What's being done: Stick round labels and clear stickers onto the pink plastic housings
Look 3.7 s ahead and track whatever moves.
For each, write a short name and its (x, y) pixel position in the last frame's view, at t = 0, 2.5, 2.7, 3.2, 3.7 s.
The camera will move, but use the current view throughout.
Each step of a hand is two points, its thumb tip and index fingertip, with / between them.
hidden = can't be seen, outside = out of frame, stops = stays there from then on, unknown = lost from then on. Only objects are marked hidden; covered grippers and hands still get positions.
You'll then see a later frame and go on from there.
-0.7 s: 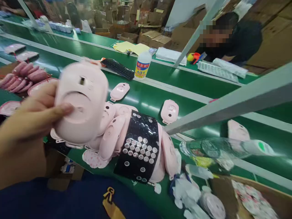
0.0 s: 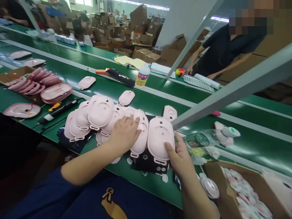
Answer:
pink plastic housing: (161, 139) (169, 139) stops
pink plastic housing: (101, 111) (137, 113) (148, 136) (155, 149) (152, 148)
pink plastic housing: (139, 134) (146, 129) stops
left hand: (139, 130)/(139, 119) (140, 112)/(133, 101) (156, 133)/(141, 113) (173, 160)/(159, 127) (173, 162)/(162, 129)
right hand: (165, 142)/(173, 131) (235, 202)/(228, 192) (231, 205)/(242, 201) (178, 159)/(174, 150) (173, 156)/(172, 150)

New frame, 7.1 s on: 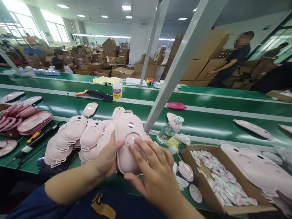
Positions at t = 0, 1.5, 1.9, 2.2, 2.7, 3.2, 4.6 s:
pink plastic housing: (131, 143) (120, 113) stops
pink plastic housing: (90, 109) hidden hidden hidden (135, 147) (109, 134) (151, 186)
small clear glue bottle: (172, 149) (172, 149) (172, 149) (172, 149) (188, 151) (175, 153) hidden
right hand: (128, 169)/(131, 145) (173, 179)/(171, 172) (187, 181)/(183, 174) (176, 173)/(171, 167) (176, 148)/(181, 145) (171, 154)/(175, 151) (143, 163)/(144, 153)

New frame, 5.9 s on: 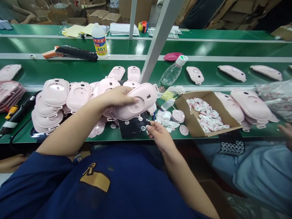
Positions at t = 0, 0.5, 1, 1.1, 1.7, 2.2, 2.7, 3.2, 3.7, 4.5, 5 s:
pink plastic housing: (136, 102) (136, 103) (135, 100) (135, 100) (133, 98) (130, 100) (131, 97) (131, 99) (132, 95) (145, 105) (138, 102)
black sheet of round labels: (134, 126) (132, 127) (129, 121) (129, 121) (132, 121) (130, 119) (128, 119) (128, 121) stops
round black label: hidden hidden hidden hidden hidden hidden hidden hidden hidden (158, 102) (151, 91)
left hand: (140, 101)/(136, 101) (139, 103)/(134, 101) (138, 99)/(134, 97) (138, 99)/(134, 98) (138, 95)/(131, 96) (138, 95)/(132, 95) (137, 94)/(130, 94) (138, 94)/(131, 94) (135, 92)/(131, 92) (143, 112)/(142, 95) (137, 105)/(135, 96)
right hand: (145, 126)/(146, 126) (142, 127)/(142, 118) (140, 122)/(137, 119) (140, 120)/(138, 119) (140, 127)/(138, 116) (142, 121)/(138, 114) (144, 114)/(137, 115) (141, 122)/(138, 119) (150, 108)/(145, 111) (158, 107)/(159, 105) (146, 115)/(156, 85)

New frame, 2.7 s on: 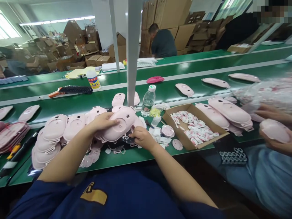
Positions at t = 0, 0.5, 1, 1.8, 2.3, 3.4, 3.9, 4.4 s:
pink plastic housing: (119, 123) (119, 125) (118, 123) (123, 132) (116, 132) (93, 95) (92, 105) (92, 122)
round black label: hidden hidden hidden (128, 130) (121, 123) hidden hidden (86, 108)
left hand: (122, 121)/(119, 120) (122, 121)/(120, 120) (119, 120)/(118, 119) (120, 139)/(122, 124) (115, 134)/(118, 124) (90, 89)/(92, 91) unknown
right hand: (135, 136)/(128, 138) (133, 144)/(129, 141) (135, 131)/(133, 134) (131, 134)/(126, 134) (122, 142)/(122, 120) (147, 151)/(143, 145) (159, 138)/(158, 134) (169, 133)/(167, 134)

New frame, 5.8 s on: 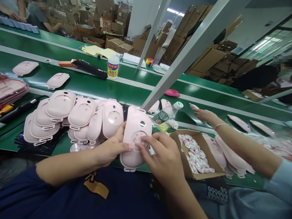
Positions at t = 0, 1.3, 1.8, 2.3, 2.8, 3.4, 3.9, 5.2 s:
pink plastic housing: (134, 112) (134, 112) (134, 112) (134, 112) (134, 112) (134, 112) (139, 126) (159, 147)
pink plastic housing: (136, 139) (139, 140) (136, 142) (137, 144) (130, 135) (81, 110) (78, 109) (78, 109)
pink plastic housing: (113, 118) (113, 118) (113, 118) (113, 118) (113, 118) (113, 118) (115, 128) (51, 95)
black sheet of round labels: (130, 147) (130, 147) (130, 147) (130, 147) (130, 147) (130, 147) (130, 147) (148, 162)
clear floral oval sticker: (139, 140) (136, 149) (132, 150) (134, 152) (127, 143) (83, 106) stops
round black label: (142, 123) (144, 134) (140, 133) (142, 134) (133, 125) (90, 100) stops
left hand: (137, 145)/(131, 119) (134, 148)/(133, 122) (132, 149)/(129, 122) (132, 153)/(129, 122) (121, 142)/(117, 114) (84, 107)/(82, 97) (114, 149)/(122, 132) (55, 112)/(71, 99)
right hand: (141, 142)/(141, 139) (140, 149)/(164, 128) (136, 151)/(156, 127) (138, 151)/(155, 128) (143, 154)/(163, 131) (150, 149)/(155, 138) (139, 138)/(148, 127) (162, 154)/(165, 144)

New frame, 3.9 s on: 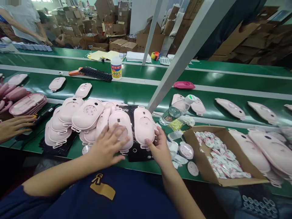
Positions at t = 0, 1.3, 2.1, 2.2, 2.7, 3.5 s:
pink plastic housing: (144, 126) (168, 148) (167, 146) (163, 143) (147, 137) (128, 118)
pink plastic housing: (120, 129) (54, 103) (96, 120) (94, 120) (99, 123) (99, 124)
black sheet of round labels: (137, 149) (158, 163) (153, 162) (152, 167) (158, 155) (158, 155)
left hand: (121, 150)/(127, 133) (62, 118)/(77, 105) (87, 132)/(102, 121) (87, 131)/(100, 122) (100, 141)/(102, 122) (99, 131)/(97, 115)
right hand: (146, 138)/(156, 126) (174, 156)/(178, 144) (170, 152)/(178, 143) (168, 150)/(175, 141) (155, 143)/(161, 131) (131, 116)/(137, 107)

